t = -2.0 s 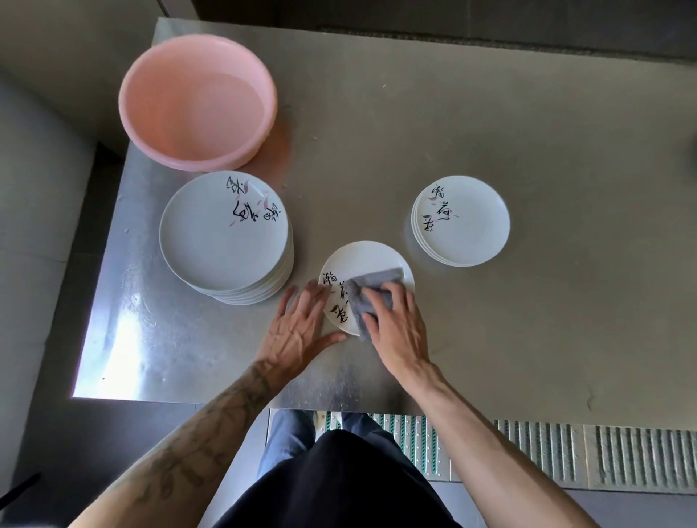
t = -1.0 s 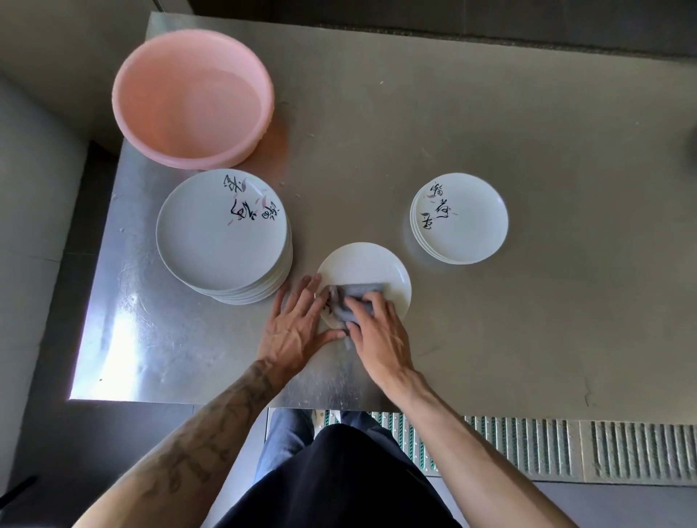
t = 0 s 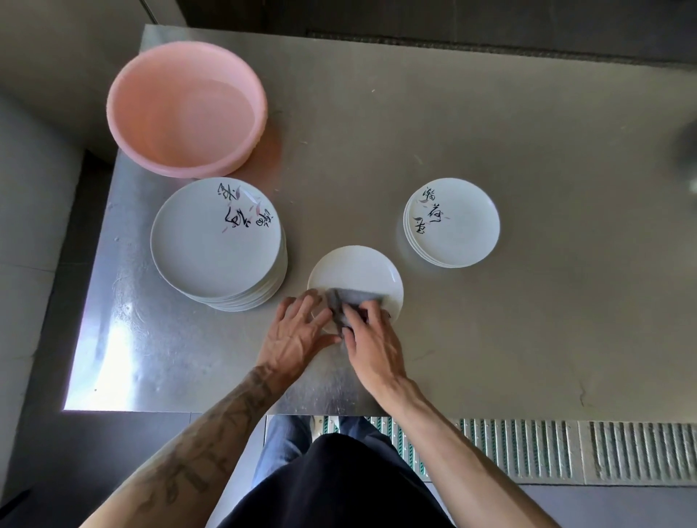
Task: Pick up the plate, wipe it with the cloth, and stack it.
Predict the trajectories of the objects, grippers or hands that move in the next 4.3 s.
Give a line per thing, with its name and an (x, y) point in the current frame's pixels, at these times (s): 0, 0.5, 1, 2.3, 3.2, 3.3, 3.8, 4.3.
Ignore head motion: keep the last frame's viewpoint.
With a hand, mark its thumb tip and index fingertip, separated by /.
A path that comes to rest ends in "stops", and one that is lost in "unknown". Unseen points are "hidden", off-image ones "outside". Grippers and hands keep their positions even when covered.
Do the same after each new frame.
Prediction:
grey cloth: (352, 305) (366, 294) (357, 298) (357, 301) (343, 281) (359, 282) (378, 297) (388, 313)
white plate with calligraphy: (355, 292) (352, 290) (350, 287) (351, 285) (356, 334) (356, 331) (354, 324) (358, 317)
left hand: (340, 333)/(326, 311) (333, 333)/(324, 309) (334, 329)/(326, 307) (319, 320)/(327, 308) (325, 308)/(317, 328) (324, 306)/(316, 327) (340, 327)/(329, 284) (343, 340)/(325, 286)
right hand: (347, 329)/(348, 303) (363, 315)/(365, 292) (350, 321)/(356, 302) (369, 311)/(361, 298) (354, 297)/(347, 276) (370, 301)/(366, 281) (386, 308)/(380, 287) (386, 332)/(389, 308)

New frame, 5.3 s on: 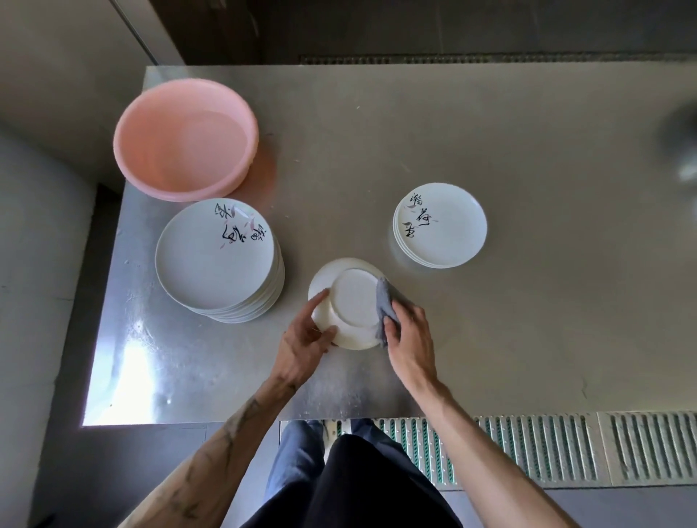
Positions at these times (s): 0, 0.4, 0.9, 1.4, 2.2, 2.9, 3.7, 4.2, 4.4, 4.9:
grey cloth: (388, 307) (390, 305) (385, 309) (372, 320) (354, 333) (348, 331) (374, 322) (382, 310) (364, 325) (381, 311)
white plate with calligraphy: (353, 304) (352, 306) (349, 305) (349, 306) (333, 315) (331, 312) (348, 307) (352, 305) stops
left hand: (333, 327)/(324, 291) (336, 322)/(325, 290) (333, 324)/(324, 298) (334, 334)/(325, 320) (323, 349)/(321, 310) (318, 348)/(319, 314) (349, 339)/(335, 299) (338, 327)/(340, 299) (345, 340)/(342, 307) (342, 325)/(344, 298)
right hand: (389, 321)/(390, 300) (391, 322)/(392, 301) (386, 322)/(387, 303) (368, 342)/(369, 318) (351, 352)/(351, 331) (347, 351)/(346, 330) (375, 338)/(374, 319) (387, 326)/(385, 310) (365, 342)/(362, 326) (386, 324)/(382, 309)

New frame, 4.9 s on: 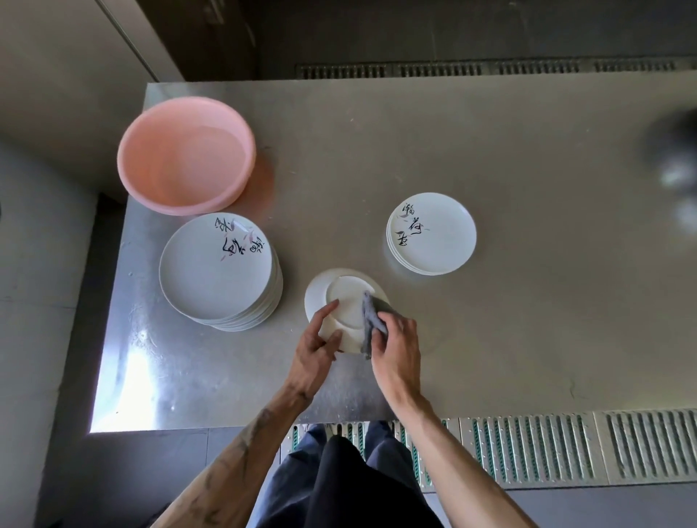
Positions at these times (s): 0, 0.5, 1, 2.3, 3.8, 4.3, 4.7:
grey cloth: (375, 318) (358, 333) (379, 323) (421, 317) (381, 309) (375, 319) (375, 324)
white plate with calligraphy: (347, 310) (350, 312) (353, 315) (437, 221) (434, 231) stops
left hand: (338, 332)/(339, 306) (336, 340)/(342, 313) (342, 337)/(341, 311) (413, 237)/(412, 233) (197, 277)/(160, 267) (189, 272)/(161, 276) (191, 272)/(161, 278)
right hand: (380, 331)/(376, 316) (362, 351)/(359, 333) (383, 337)/(380, 322) (433, 324)/(426, 311) (393, 315)/(383, 303) (386, 327)/(376, 313) (387, 332)/(379, 317)

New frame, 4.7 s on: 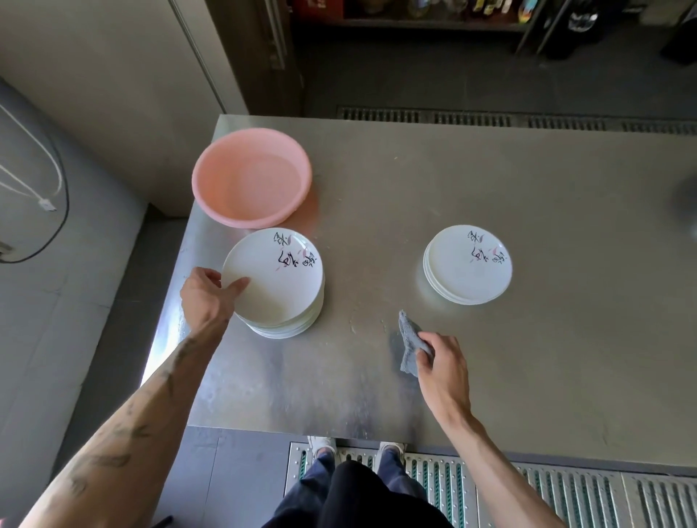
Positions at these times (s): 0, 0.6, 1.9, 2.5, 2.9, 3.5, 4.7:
grey cloth: (412, 344) (440, 326) (388, 318) (399, 343) (390, 335) (387, 339) (377, 347)
white plate with calligraphy: (272, 277) (324, 281) (392, 336) (389, 335) (388, 330) stops
left hand: (248, 278)/(221, 281) (291, 280)/(276, 280) (377, 367)/(353, 314) (374, 367)/(346, 318) (365, 363)/(347, 329) (369, 364)/(350, 345) (354, 363)/(350, 335)
right hand: (423, 352)/(416, 338) (450, 334)/(444, 319) (380, 328)/(382, 306) (393, 362)/(395, 336) (378, 352)/(382, 325) (379, 360)/(384, 339) (371, 358)/(375, 338)

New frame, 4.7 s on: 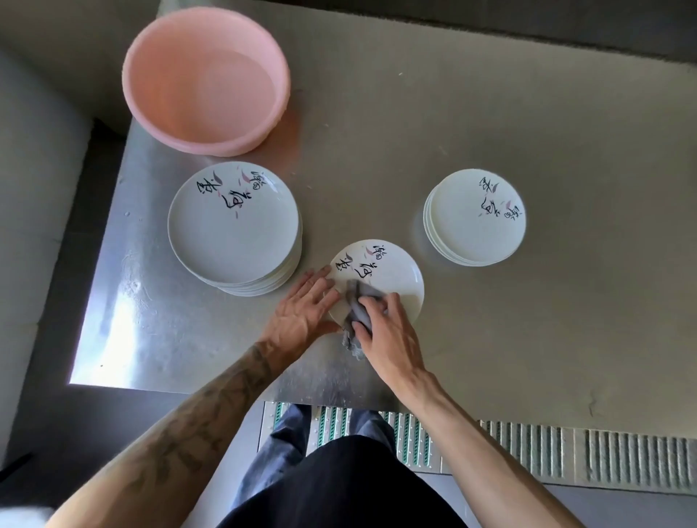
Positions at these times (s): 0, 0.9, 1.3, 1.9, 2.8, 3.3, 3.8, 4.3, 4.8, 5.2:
grey cloth: (363, 310) (358, 294) (359, 280) (356, 294) (379, 293) (424, 297) (417, 269) (360, 283) (393, 286) (403, 294)
white plate with calligraphy: (375, 287) (377, 282) (372, 278) (372, 275) (370, 270) (359, 258) (375, 288) (374, 328) (370, 314) (371, 300)
left hand: (335, 327)/(332, 294) (344, 316)/(339, 289) (347, 317)/(335, 287) (344, 307)/(336, 292) (314, 321)/(341, 296) (326, 311)/(352, 284) (343, 281)/(347, 271) (356, 352)/(342, 280) (351, 349)/(340, 275) (348, 308)/(336, 273)
right hand: (355, 323)/(361, 299) (356, 308)/(357, 282) (361, 297)/(360, 268) (358, 306)/(353, 291) (394, 298)/(387, 283) (435, 302)/(432, 287) (429, 276)/(430, 258) (368, 289)/(363, 275) (400, 295)/(398, 281) (409, 303)/(409, 291)

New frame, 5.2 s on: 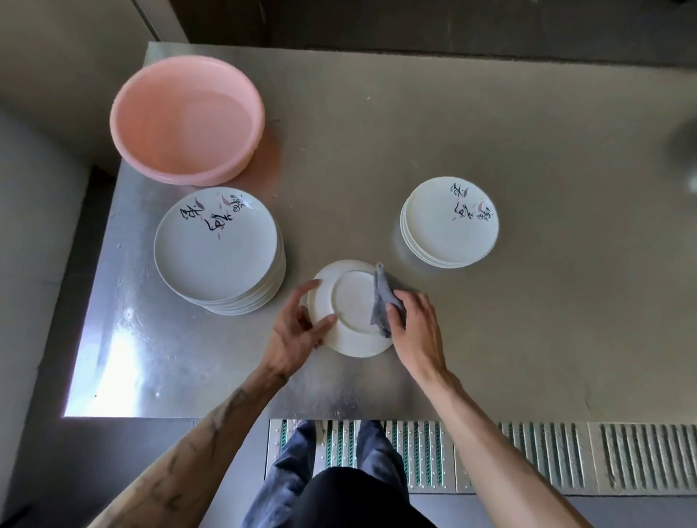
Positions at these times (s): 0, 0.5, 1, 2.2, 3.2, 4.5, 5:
grey cloth: (386, 300) (380, 316) (380, 326) (386, 319) (373, 334) (386, 322) (373, 332)
left hand: (332, 317)/(319, 285) (338, 337)/(329, 284) (341, 342)/(329, 292) (336, 332)/(323, 285) (340, 335)/(322, 288) (343, 319)/(330, 280) (342, 331)/(332, 293)
right hand: (392, 309)/(392, 297) (379, 334)/(381, 312) (384, 335)/(388, 313) (386, 328)/(393, 305) (374, 343)/(381, 324) (386, 335)/(392, 318) (369, 347)/(372, 333)

